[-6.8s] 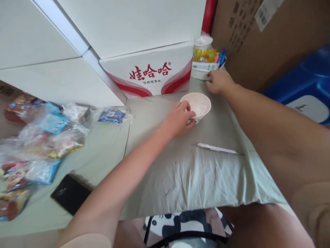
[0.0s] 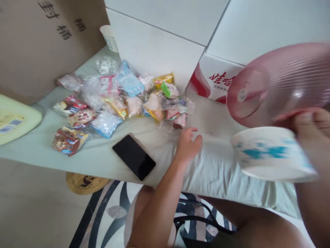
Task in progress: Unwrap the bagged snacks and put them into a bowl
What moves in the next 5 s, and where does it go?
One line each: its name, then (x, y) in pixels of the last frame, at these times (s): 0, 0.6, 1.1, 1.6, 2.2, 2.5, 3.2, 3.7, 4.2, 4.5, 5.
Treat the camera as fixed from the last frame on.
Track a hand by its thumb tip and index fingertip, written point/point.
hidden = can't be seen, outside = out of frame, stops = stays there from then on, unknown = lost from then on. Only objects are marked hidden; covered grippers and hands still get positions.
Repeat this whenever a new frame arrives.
pink translucent bowl: hidden (246, 122) (257, 123) stops
white paper cup with blue print: hidden (243, 157) (211, 108) stops
blue snack packets: hidden hidden hidden hidden (204, 94) (242, 109) (215, 150) (234, 152) (224, 148) (233, 155) (246, 189)
clear plastic wrap sheet: hidden hidden hidden hidden (198, 93) (229, 96) (211, 141) (232, 150) (224, 151) (233, 155) (249, 176)
left hand: (198, 136)/(198, 131) (199, 139)/(200, 140) (198, 140)/(198, 144) (200, 143)/(200, 146) (199, 144)/(200, 147) (204, 142)/(203, 145) (229, 146)/(217, 142) (252, 165)/(239, 154) (234, 156)/(225, 148) (246, 159)/(234, 153) (249, 202)/(246, 186)

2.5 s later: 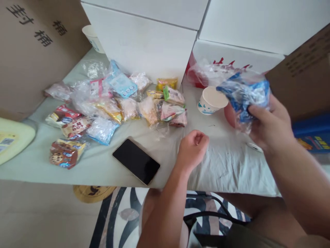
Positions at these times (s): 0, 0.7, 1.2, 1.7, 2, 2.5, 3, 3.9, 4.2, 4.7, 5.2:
blue snack packets: (246, 95) (221, 143) (241, 143) (230, 140) (240, 146) (258, 181) (236, 139) (220, 131) (225, 136) (233, 139) (215, 125)
clear plastic wrap sheet: (229, 83) (215, 135) (239, 141) (230, 143) (240, 146) (260, 167) (240, 140) (224, 135) (232, 137) (241, 143) (216, 123)
white utility knife: (255, 147) (255, 147) (255, 147) (255, 147) (255, 147) (255, 147) (255, 147) (255, 144) (285, 151) (275, 149) (250, 139)
left hand: (208, 137)/(207, 140) (236, 138)/(222, 135) (263, 155)/(247, 144) (241, 147)/(231, 139) (255, 149)/(241, 144) (263, 195)/(258, 178) (247, 148)/(234, 138) (228, 139)/(212, 121) (229, 146)/(224, 126) (238, 148)/(234, 130) (220, 129)/(206, 119)
right hand: (240, 110)/(246, 101) (229, 161)/(229, 149) (248, 154)/(250, 154) (242, 159)/(238, 156) (243, 147)/(243, 148) (268, 160)/(245, 143) (249, 157)/(245, 162) (265, 150)/(261, 147) (293, 153)/(298, 153) (306, 156)/(294, 150) (258, 146)/(254, 142)

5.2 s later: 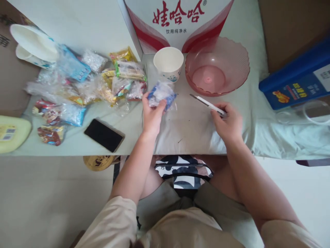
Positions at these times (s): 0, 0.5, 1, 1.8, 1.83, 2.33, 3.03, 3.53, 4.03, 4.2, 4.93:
blue snack packets: (162, 96) (185, 116) (188, 118) (180, 120) (181, 120) (196, 112) (230, 83) (210, 87) stops
clear plastic wrap sheet: (163, 94) (176, 110) (164, 118) (175, 123) (175, 123) (179, 117) (183, 119) (182, 121) (181, 118) (185, 120) (180, 119)
left hand: (165, 99)/(154, 91) (172, 106)/(169, 109) (158, 94)/(159, 96) (170, 107)/(170, 113) (169, 106)/(170, 112) (175, 104)/(179, 108) (166, 101)/(164, 104) (168, 105)/(167, 107) (163, 100)/(159, 103) (163, 101)/(160, 100) (152, 101)/(151, 102)
right hand: (212, 111)/(211, 108) (197, 121)/(195, 108) (223, 109)/(218, 106) (191, 129)/(186, 120) (190, 130)/(186, 119) (189, 118)/(184, 117) (219, 92)/(241, 71) (207, 110)/(209, 95) (203, 109)/(204, 113) (205, 109)/(209, 113) (220, 100)/(217, 99)

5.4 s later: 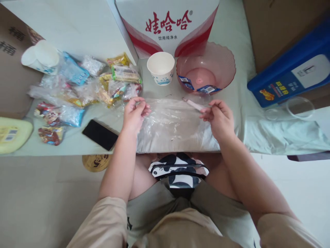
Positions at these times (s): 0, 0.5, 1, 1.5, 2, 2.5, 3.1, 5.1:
clear plastic wrap sheet: (173, 123) (178, 142) (194, 194) (165, 190) (170, 171) (179, 206) (175, 158) hidden
left hand: (149, 101)/(144, 97) (151, 150)/(149, 140) (146, 177)/(141, 175) (165, 146)/(167, 145) (164, 177)/(167, 166) (162, 179)/(162, 185) (166, 153)/(164, 149) (163, 65)/(163, 61)
right hand: (209, 101)/(210, 103) (206, 148)/(204, 140) (228, 194)/(228, 193) (180, 206)/(179, 196) (176, 177)/(175, 167) (196, 188)/(191, 187) (183, 161)/(184, 149) (182, 133)/(181, 135)

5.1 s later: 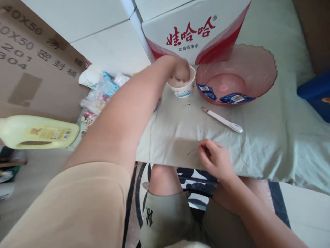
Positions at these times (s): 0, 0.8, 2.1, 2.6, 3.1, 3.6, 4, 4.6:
white utility knife: (223, 120) (223, 120) (226, 169) (277, 199) stops
red and brown snack packets: hidden (168, 95) (189, 139) (196, 151) (202, 149) (203, 144) (197, 142) (199, 131)
clear plastic snack wrap: hidden (166, 95) (188, 138) (185, 149) (179, 142) (192, 139) (190, 152) (186, 146)
left hand: (183, 73)/(183, 70) (159, 107)/(163, 101) (191, 147)/(178, 130) unknown
right hand: (201, 149)/(199, 150) (203, 149)/(201, 146) (241, 161)/(231, 153) (212, 162)/(208, 148) (244, 156)/(235, 142) (223, 141)/(219, 139) (221, 163)/(219, 157) (204, 140)/(198, 127)

